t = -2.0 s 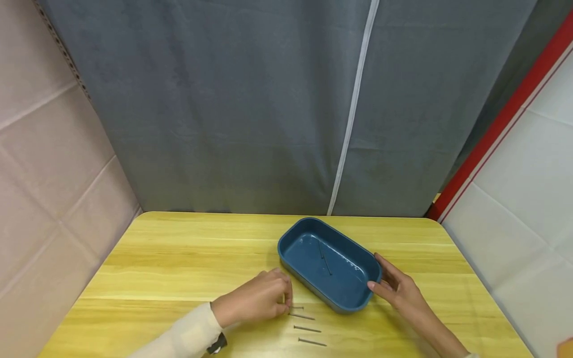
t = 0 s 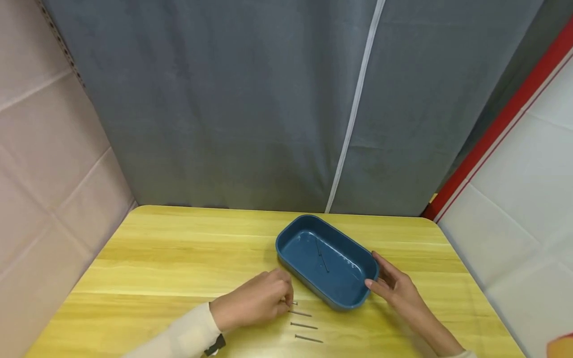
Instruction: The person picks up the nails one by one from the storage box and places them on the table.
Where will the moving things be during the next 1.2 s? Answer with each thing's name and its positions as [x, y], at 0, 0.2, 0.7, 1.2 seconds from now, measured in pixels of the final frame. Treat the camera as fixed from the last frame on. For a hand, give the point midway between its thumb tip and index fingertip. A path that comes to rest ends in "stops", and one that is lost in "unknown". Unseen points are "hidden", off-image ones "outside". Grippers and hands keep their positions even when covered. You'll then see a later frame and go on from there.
left hand: [287, 311] [293, 319] [307, 316] [318, 291]

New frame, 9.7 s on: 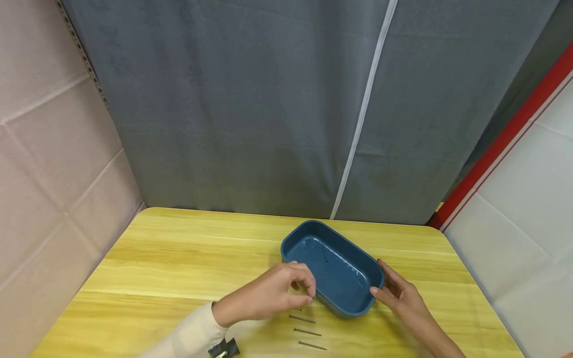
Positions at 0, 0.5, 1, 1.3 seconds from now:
gray metal nail: [302, 293] [297, 309] [290, 319] [290, 321]
left hand: [312, 304] [306, 319] [300, 330] [299, 330]

